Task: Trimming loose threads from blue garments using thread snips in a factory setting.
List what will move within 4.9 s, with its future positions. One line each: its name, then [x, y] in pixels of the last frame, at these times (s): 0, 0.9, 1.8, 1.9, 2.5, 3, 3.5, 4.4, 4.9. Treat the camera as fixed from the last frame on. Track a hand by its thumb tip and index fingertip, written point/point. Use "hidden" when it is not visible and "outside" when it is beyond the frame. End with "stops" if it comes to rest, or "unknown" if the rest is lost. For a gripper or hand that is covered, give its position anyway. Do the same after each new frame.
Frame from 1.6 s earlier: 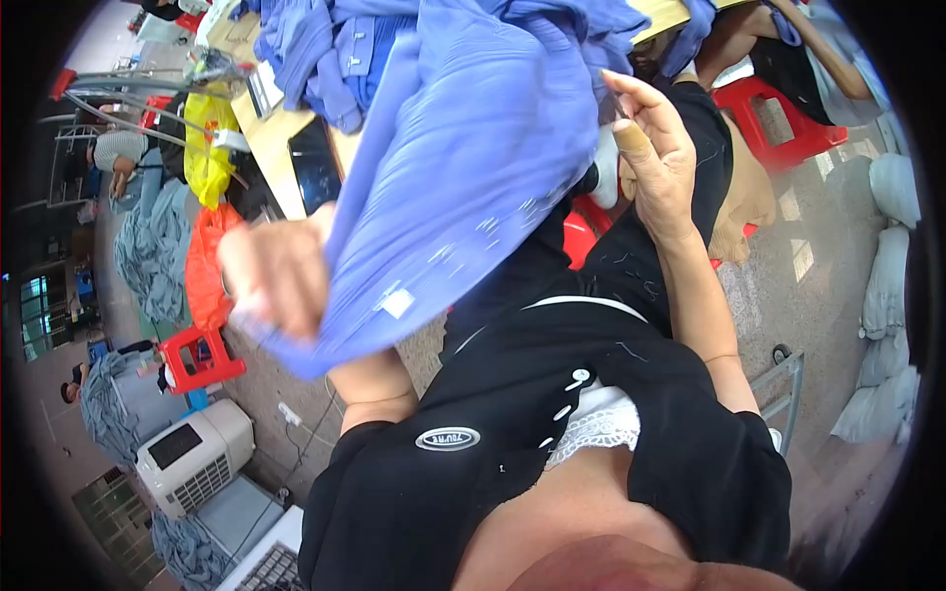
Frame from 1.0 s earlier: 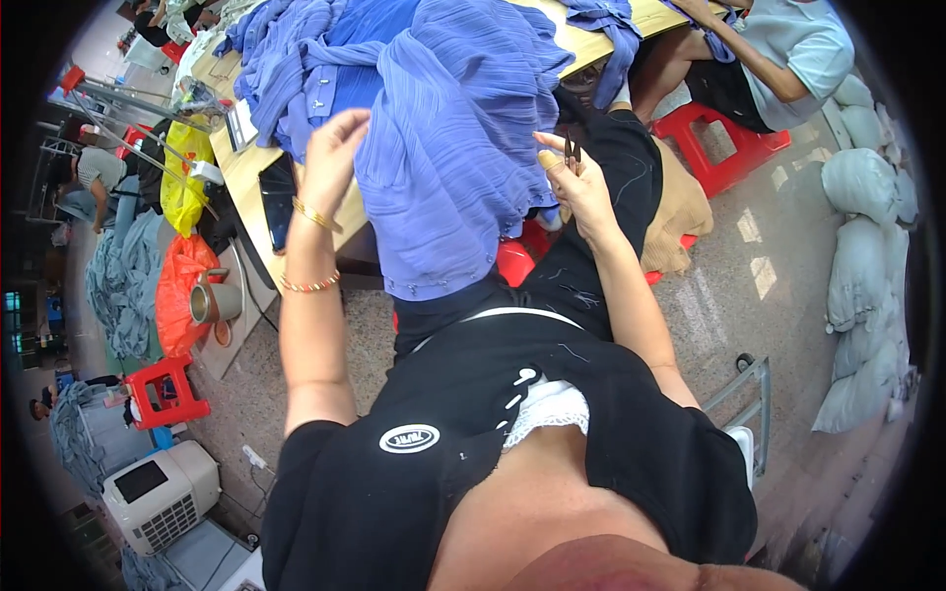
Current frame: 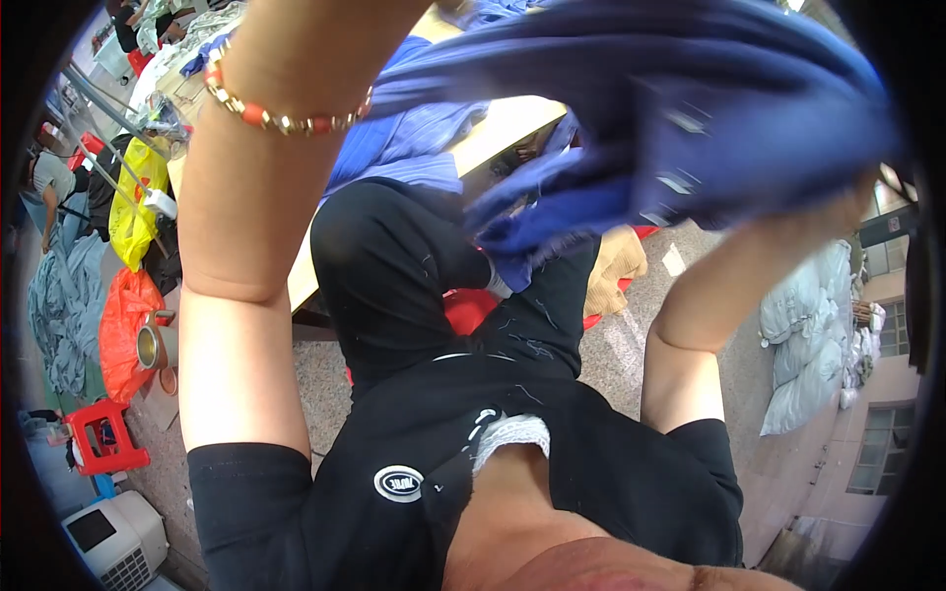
blue ribbed garment: [680, 118] [589, 62] [546, 68] stops
blue ribbed garment: [399, 126] [399, 126] [382, 77] [383, 55] [391, 59] [399, 64] [383, 72] [337, 60] [363, 88]
dark metal thread snips: [893, 183] hidden [592, 183] [582, 172] [454, 168] [475, 241] [438, 89] hidden hidden
right hand: [819, 36]/[786, 10] outside [576, 176]/[558, 178] [561, 172]/[543, 173] [422, 180]/[412, 130] [459, 267]/[459, 248] [390, 112]/[363, 63] outside [611, 98]/[596, 73]

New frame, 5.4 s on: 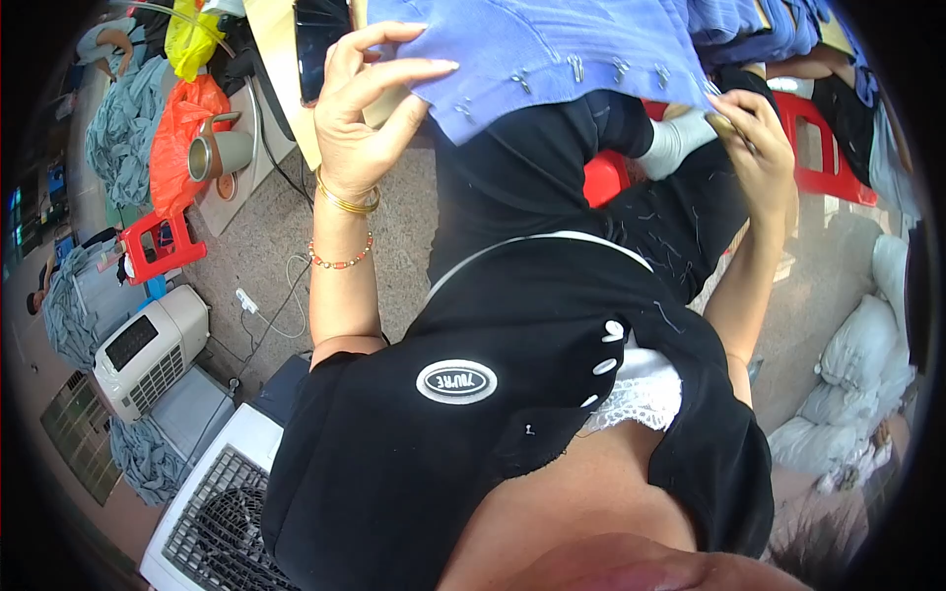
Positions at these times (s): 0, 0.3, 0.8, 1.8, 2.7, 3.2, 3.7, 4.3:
blue ribbed garment: [554, 44] [525, 55] [525, 55] [519, 55] [491, 65] [467, 59] [478, 57] [517, 57]
dark metal thread snips: [739, 130] [722, 129] [693, 136] [660, 125] [540, 115] [508, 103] [507, 96] [619, 97]
left hand: [414, 97]/[440, 69] [430, 105]/[407, 75] [480, 106]/[453, 67] [459, 87]/[459, 75] [449, 92]/[444, 84] [437, 95]/[440, 84] [456, 88]/[452, 82] [455, 94]/[446, 89]
right hand: [722, 128]/[713, 94] [683, 126]/[686, 81] [639, 140]/[643, 75] [604, 157]/[606, 68] [548, 137]/[517, 77] [529, 135]/[518, 79] [531, 126]/[522, 86] [607, 133]/[603, 62]

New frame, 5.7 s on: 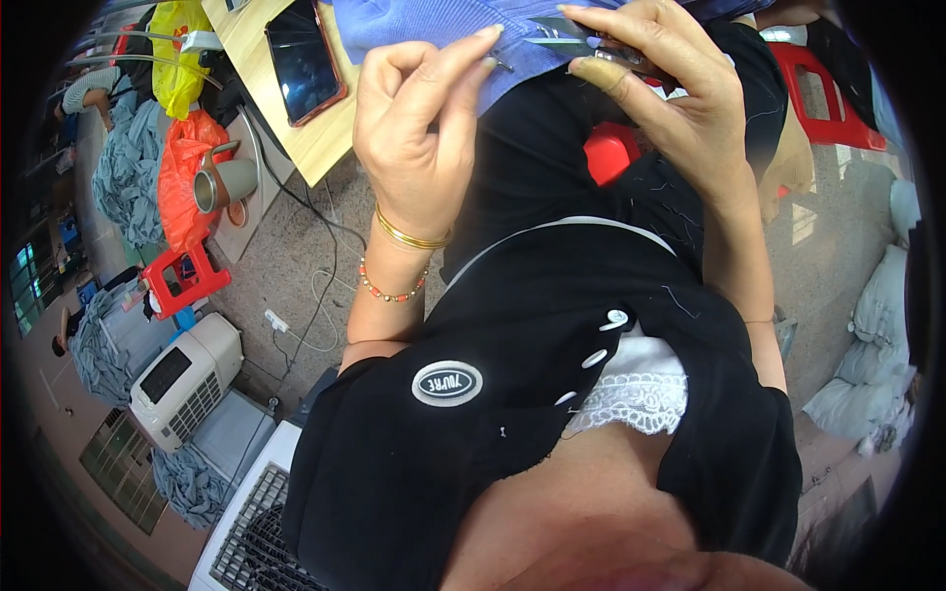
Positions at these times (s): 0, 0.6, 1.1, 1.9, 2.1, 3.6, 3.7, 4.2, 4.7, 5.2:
dark metal thread snips: [588, 41] [619, 33] [578, 39] [536, 42] [536, 42] [612, 41] [605, 40] [604, 53] [565, 39] [544, 47]
left hand: [487, 69]/[484, 28] [510, 73]/[499, 33] [480, 57]/[469, 44] [460, 49]/[447, 44] [462, 45]/[451, 40] [500, 71]/[480, 37] [501, 69]/[484, 39] [475, 43]/[459, 43] [459, 55]/[455, 33] [462, 60]/[473, 29]
right hand: [579, 72]/[567, 5] [598, 63]/[595, 3] [576, 70]/outside [552, 63]/[524, 6] [534, 54]/outside [600, 63]/[585, 4] [597, 70]/[583, 10] [594, 85]/[580, 21] [575, 67]/[559, 6] [562, 72]/[538, 12]

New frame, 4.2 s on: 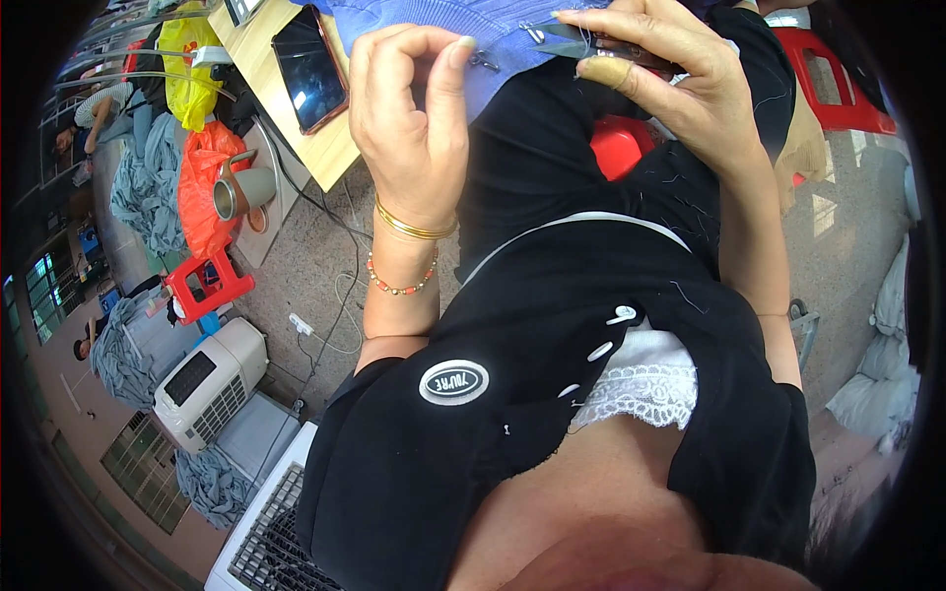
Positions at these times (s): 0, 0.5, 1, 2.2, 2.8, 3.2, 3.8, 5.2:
blue ribbed garment: [466, 22] [462, 25] [458, 24] [459, 10] outside [470, 6] [465, 21] [493, 8]
dark metal thread snips: [591, 44] [549, 34] [530, 44] [597, 21] [605, 35] [577, 48] [549, 55] [558, 38]
left hand: [466, 46]/[450, 46] [452, 59]/[445, 38] [455, 63]/[461, 32] [493, 64]/[482, 38] [487, 54]/[488, 38] [477, 58]/[463, 51] [442, 47]/[440, 44] [463, 36]/[456, 26]
right hand: [585, 77]/[563, 14] [563, 61]/[538, 1] [551, 66]/[519, 10] [587, 52]/outside [594, 66]/[580, 2] [581, 78]/[562, 18] [557, 74]/[557, 21] [560, 55]/[541, 12]

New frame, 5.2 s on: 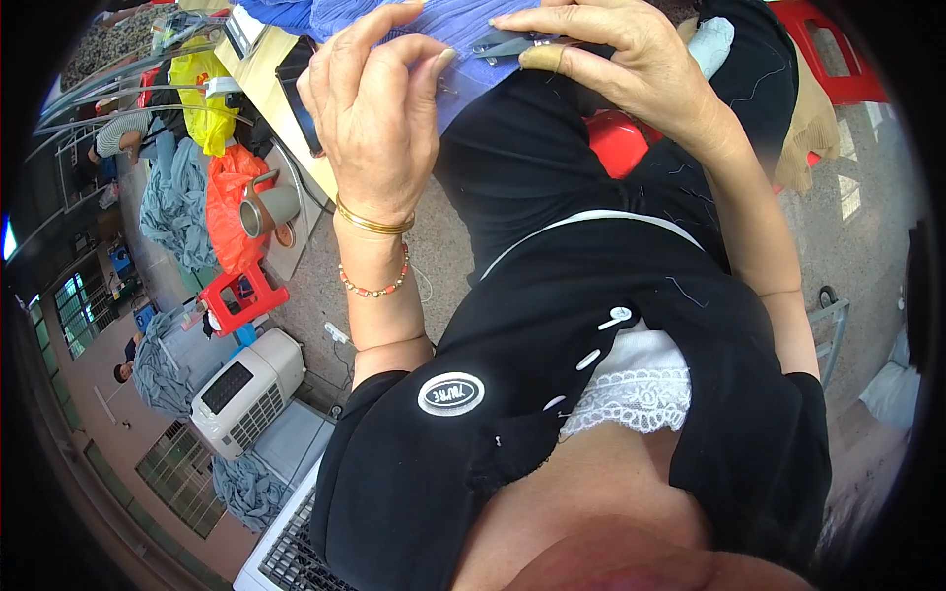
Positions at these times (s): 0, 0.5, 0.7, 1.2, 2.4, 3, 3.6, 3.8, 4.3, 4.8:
blue ribbed garment: [458, 24] [462, 31] [466, 28] [450, 17] [473, 1] outside [445, 18] [436, 25] [456, 46] [442, 52]
dark metal thread snips: [526, 43] [525, 41] [532, 41] [604, 23] [597, 42] [545, 40] [581, 23] [605, 19] [559, 36] [548, 42]
left hand: [438, 53]/[430, 45] [422, 50]/[435, 18] [430, 44]/[443, 21] [495, 108]/[476, 100] [478, 45]/[466, 41] [458, 32]/[455, 29] [485, 89]/[427, 47] [419, 108]/[385, 88] [382, 119]/[370, 114] [422, 91]/[398, 73]
right hand: [530, 59]/[507, 19] [526, 53]/[508, 19] [542, 54]/[525, 19] [595, 43]/[580, 3] [586, 64]/[571, 18] [530, 60]/[510, 15] [570, 44]/[553, 10] [614, 58]/[601, 11] [558, 61]/[534, 22] unknown

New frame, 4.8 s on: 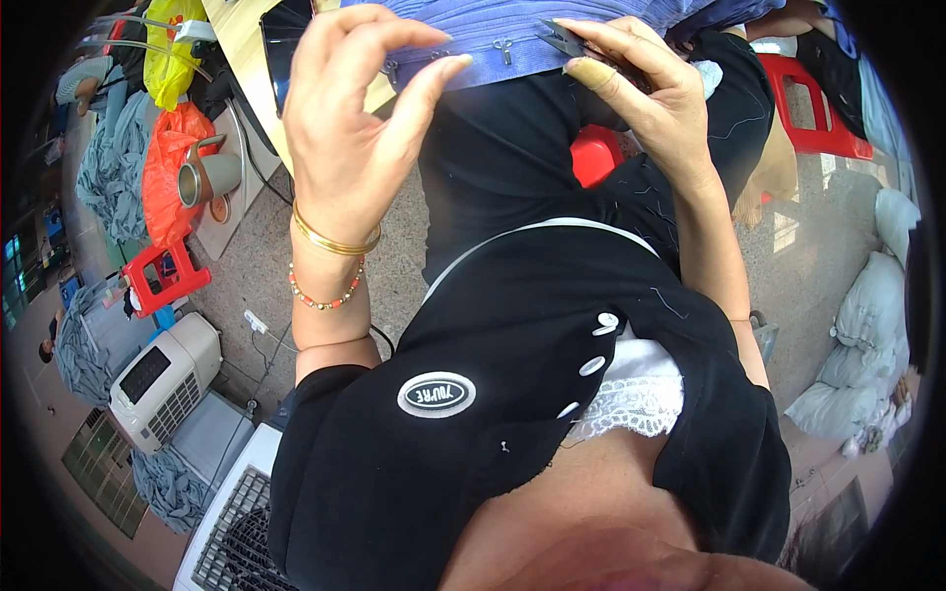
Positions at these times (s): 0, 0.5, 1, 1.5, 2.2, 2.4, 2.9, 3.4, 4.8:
blue ribbed garment: [480, 27] [480, 24] [479, 20] [482, 13] [456, 16] [453, 18] [488, 21] [491, 17] [482, 13]
dark metal thread snips: [576, 48] [567, 51] [569, 49] [582, 47] [496, 52] [492, 50] [584, 20] [585, 46] [640, 26]
left hand: [443, 61]/[428, 34] [442, 59]/[439, 49] [451, 66]/[437, 40] [468, 48]/[469, 36] [391, 43]/[402, 27] [394, 41]/[405, 22] [465, 66]/[464, 29] [469, 51]/[464, 42] [360, 68]/[353, 54]

